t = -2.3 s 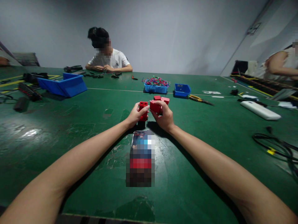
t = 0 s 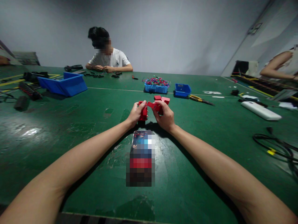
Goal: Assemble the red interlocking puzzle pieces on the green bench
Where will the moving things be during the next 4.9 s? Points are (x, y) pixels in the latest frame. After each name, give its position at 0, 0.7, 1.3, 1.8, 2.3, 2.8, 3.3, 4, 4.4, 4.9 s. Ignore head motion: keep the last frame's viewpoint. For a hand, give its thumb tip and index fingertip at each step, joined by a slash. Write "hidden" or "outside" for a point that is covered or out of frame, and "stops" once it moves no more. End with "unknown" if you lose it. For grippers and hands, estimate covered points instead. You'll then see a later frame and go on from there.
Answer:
flat red puzzle piece: (155, 107) (155, 107) (154, 107) (155, 106) (149, 109) (147, 111) stops
right hand: (154, 109)/(154, 103) (153, 109)/(153, 105) (153, 110)/(153, 105) (154, 108)/(156, 106) (151, 112)/(151, 109) (148, 115)/(148, 111) (148, 115)/(148, 107) (147, 114)/(147, 106) (147, 115)/(149, 104) (146, 118)/(148, 107)

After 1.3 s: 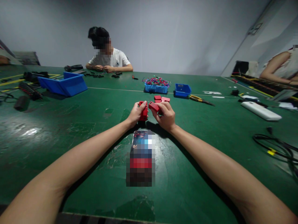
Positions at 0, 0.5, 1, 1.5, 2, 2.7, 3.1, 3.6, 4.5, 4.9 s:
flat red puzzle piece: (155, 107) (156, 106) (149, 109) (148, 111) (150, 111) (149, 112) (150, 111) (148, 112) stops
right hand: (153, 110)/(153, 105) (155, 108)/(156, 106) (151, 113)/(151, 109) (149, 115)/(148, 111) (148, 115)/(148, 107) (147, 114)/(147, 106) (147, 115)/(149, 104) (146, 118)/(148, 107) stops

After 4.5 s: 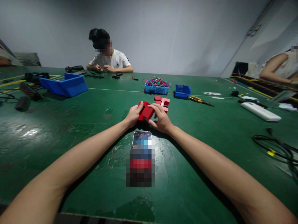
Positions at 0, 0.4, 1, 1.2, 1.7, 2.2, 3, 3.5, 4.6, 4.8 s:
left hand: (144, 101)/(147, 106) (147, 104)/(149, 107) (146, 109)/(147, 107) (146, 109)/(147, 108) (149, 108)/(150, 103) (152, 111)/(151, 104) (152, 112)/(151, 105) (152, 113)/(150, 104) (152, 109)/(150, 105) (152, 108)/(150, 104)
right hand: (147, 119)/(147, 107) (148, 119)/(149, 108) (149, 119)/(147, 107) (149, 119)/(147, 107) (149, 117)/(149, 103) (149, 117)/(148, 106) (148, 118)/(147, 108) (147, 118)/(147, 108) (149, 116)/(148, 104) (153, 110)/(153, 101)

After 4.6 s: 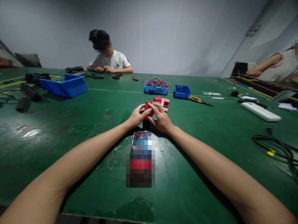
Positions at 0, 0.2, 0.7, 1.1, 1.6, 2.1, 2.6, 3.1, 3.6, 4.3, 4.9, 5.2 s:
red notched puzzle block with holes: (149, 111) (148, 110) (146, 109) (147, 108) (146, 107) (146, 108) (147, 105) hidden hidden hidden (148, 104) (148, 104)
flat red puzzle piece: (150, 112) (149, 111) (147, 111) (148, 107) (146, 104) (146, 104) (147, 101) hidden hidden hidden hidden (148, 100)
red notched puzzle block with holes: (165, 105) (165, 105) (165, 105) (165, 105) (165, 105) (165, 105) (163, 104) (148, 106) (146, 107) (146, 107) (145, 107) (137, 104)
left hand: (152, 110)/(150, 105) (152, 108)/(150, 105) (148, 106)/(145, 104) (152, 111)/(147, 106) (147, 109)/(143, 107) (149, 114)/(145, 115) (150, 114)/(149, 113) (148, 107)/(147, 111) (146, 107)/(146, 107) (143, 106)/(145, 110) (143, 104)/(146, 107) (137, 103)/(144, 105)
right hand: (149, 116)/(147, 104) (153, 111)/(153, 101) (158, 110)/(162, 106) (160, 112)/(161, 105) (160, 112)/(160, 106) (160, 112)/(160, 105) (160, 110)/(158, 105) (151, 114)/(147, 111) (149, 116)/(146, 112) (155, 112)/(156, 104) stops

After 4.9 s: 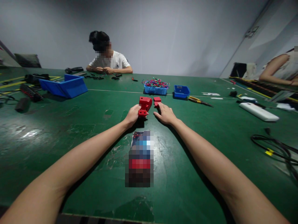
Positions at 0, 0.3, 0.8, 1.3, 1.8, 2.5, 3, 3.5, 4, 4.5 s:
red notched puzzle block with holes: (144, 107) (137, 105) (135, 105) (135, 105) (142, 110) (142, 111) (142, 110) (140, 109) stops
flat red puzzle piece: (157, 104) (157, 105) (157, 107) (158, 108) (158, 108) (157, 109) (155, 108) (150, 110) (148, 111) (147, 112)
left hand: (142, 104)/(145, 108) (136, 103)/(143, 105) (134, 101)/(140, 104) (136, 103)/(140, 106) (146, 108)/(145, 108) (146, 109)/(145, 108) (146, 108)/(146, 107) stops
right hand: (154, 112)/(157, 103) (155, 112)/(157, 105) (158, 111)/(157, 110) (158, 111)/(157, 111) (158, 112)/(158, 111) (157, 112)/(159, 108) (154, 113)/(155, 105) (150, 115)/(150, 108) (148, 117)/(148, 108) (149, 117)/(147, 108)

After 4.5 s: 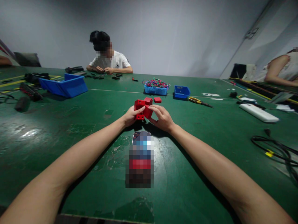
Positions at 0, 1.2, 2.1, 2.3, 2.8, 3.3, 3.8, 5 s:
flat red puzzle piece: (148, 112) (148, 113) (154, 110) (155, 110) (154, 110) (152, 112) (152, 113) (149, 115)
left hand: (146, 108)/(147, 106) (143, 107)/(146, 106) (143, 103)/(145, 108) (143, 104)/(145, 108) (144, 104)/(144, 109) (148, 111)/(147, 108) (149, 113)/(146, 107) (147, 109)/(147, 108)
right hand: (149, 117)/(147, 108) (149, 120)/(147, 108) (151, 115)/(155, 105) (151, 113)/(154, 109) (152, 112)/(154, 110) (150, 114)/(149, 111) stops

